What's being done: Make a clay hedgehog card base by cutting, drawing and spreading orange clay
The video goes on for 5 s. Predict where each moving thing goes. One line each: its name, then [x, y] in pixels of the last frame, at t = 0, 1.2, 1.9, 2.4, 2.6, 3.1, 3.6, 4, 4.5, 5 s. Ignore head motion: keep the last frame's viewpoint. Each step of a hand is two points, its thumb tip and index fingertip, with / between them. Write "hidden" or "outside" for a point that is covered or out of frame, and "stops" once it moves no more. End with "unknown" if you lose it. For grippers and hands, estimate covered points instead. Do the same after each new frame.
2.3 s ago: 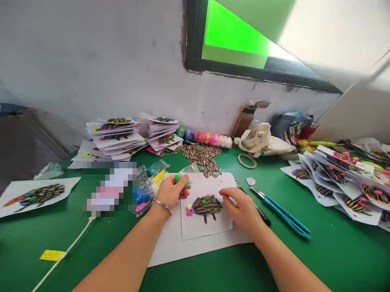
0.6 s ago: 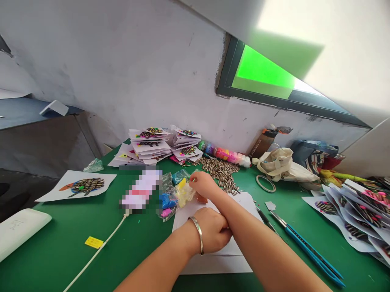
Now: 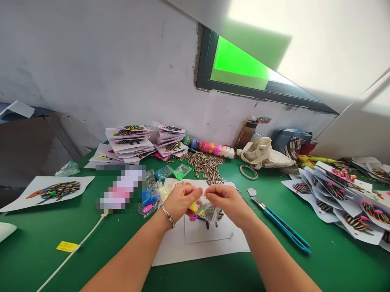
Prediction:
left hand: [204, 188]/[201, 199] [204, 185]/[197, 197] [213, 197]/[205, 201] [208, 190]/[202, 201] [206, 188]/[201, 200] [206, 187]/[201, 198] [202, 181]/[202, 199] [203, 185]/[202, 202] [210, 189]/[202, 203] [209, 190]/[204, 201]
right hand: [207, 194]/[205, 197] [214, 197]/[208, 200] [214, 196]/[215, 207] [211, 200]/[210, 207] [212, 199]/[211, 208] [213, 200]/[210, 205] [216, 194]/[217, 209] [209, 206]/[207, 202] [210, 203]/[205, 200] [213, 197]/[209, 200]

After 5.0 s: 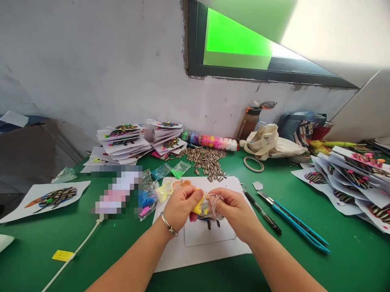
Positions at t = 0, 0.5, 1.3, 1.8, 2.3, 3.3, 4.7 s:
left hand: [206, 190]/[202, 201] [205, 191]/[198, 201] [207, 195]/[202, 199] [207, 192]/[201, 207] [200, 185]/[198, 207] [206, 196]/[197, 210] [211, 200]/[205, 205]
right hand: [211, 197]/[207, 200] [209, 199]/[207, 203] [209, 198]/[209, 208] [209, 198]/[208, 213] [209, 200]/[207, 206] [206, 211]/[201, 212] [208, 211]/[207, 215]

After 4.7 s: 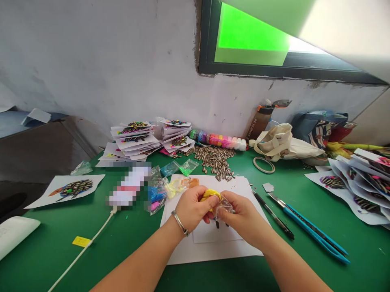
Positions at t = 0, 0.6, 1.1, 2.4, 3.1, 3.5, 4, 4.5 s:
small bag of yellow clay: [214, 200] [214, 198] [212, 197] [207, 190] [204, 189] stops
left hand: [221, 198]/[214, 203] [220, 196]/[214, 202] [219, 194]/[213, 200] [218, 191]/[210, 188] [219, 194]/[212, 190] [219, 191]/[211, 193] [220, 194]/[213, 194] [218, 190]/[210, 191]
right hand: [217, 209]/[217, 213] [220, 206]/[220, 211] [221, 205]/[221, 211] [225, 197]/[227, 197] [224, 196]/[220, 189] [221, 199]/[216, 190] [217, 198]/[220, 201] [219, 196]/[219, 195]

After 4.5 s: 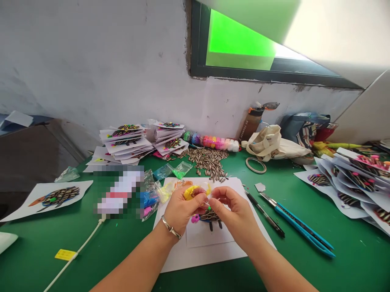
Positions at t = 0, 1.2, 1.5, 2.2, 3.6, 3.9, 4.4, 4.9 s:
small bag of yellow clay: [194, 193] [196, 195] [196, 194] [195, 195] [194, 194] [192, 192] [187, 189] [185, 188]
left hand: [210, 193]/[203, 194] [213, 197]/[207, 199] [213, 197]/[206, 199] [212, 195]/[206, 200] [213, 198]/[205, 196] [211, 195]/[204, 194] [205, 190]/[199, 188] [203, 188]/[197, 187]
right hand: [211, 199]/[212, 198] [212, 202]/[210, 198] [212, 201]/[209, 196] [212, 202]/[208, 200] [215, 203]/[210, 205] [216, 201]/[212, 203] [220, 195]/[215, 193] [221, 194]/[218, 199]

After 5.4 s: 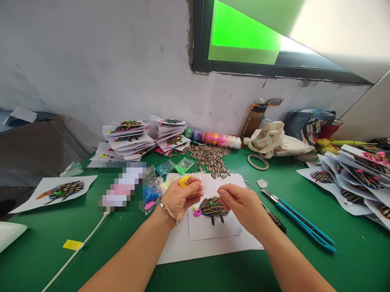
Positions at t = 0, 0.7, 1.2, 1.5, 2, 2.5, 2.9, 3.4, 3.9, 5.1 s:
tiny yellow clay ball: hidden [219, 193] [219, 194] [219, 194] [219, 195] [230, 199] [230, 207] [224, 208] stops
right hand: [222, 191]/[218, 198] [219, 195]/[212, 193] [220, 194]/[212, 192] [216, 198]/[215, 203] [218, 198]/[213, 196] [232, 201]/[228, 194] [234, 210]/[228, 208] [228, 210]/[221, 211] [230, 211]/[224, 212] [228, 217]/[223, 217]

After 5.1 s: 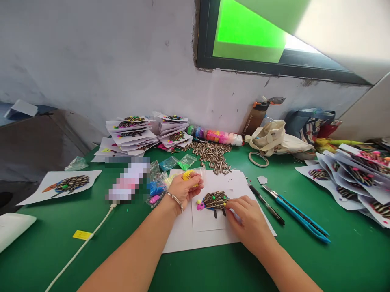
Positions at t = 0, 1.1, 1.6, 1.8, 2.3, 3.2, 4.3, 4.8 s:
hedgehog card with sunflower seeds: [215, 205] [215, 205] [215, 205] [215, 205] [215, 205] [222, 197] [225, 188] [225, 182]
tiny yellow clay ball: [225, 204] [223, 204] [224, 205] [224, 205] [224, 205] [228, 198] [231, 182] [232, 178]
left hand: [203, 176]/[199, 175] [203, 175]/[198, 175] [197, 172]/[194, 174] [193, 172]/[190, 171] [192, 170]/[189, 169] [190, 165]/[188, 168] [198, 172]/[196, 173] [197, 171]/[199, 175]
right hand: [230, 210]/[225, 210] [232, 206]/[225, 203] [235, 190]/[228, 186] [230, 190]/[226, 189] [233, 187]/[232, 190] [236, 184]/[233, 176] [232, 167]/[227, 160] [229, 161]/[226, 154]

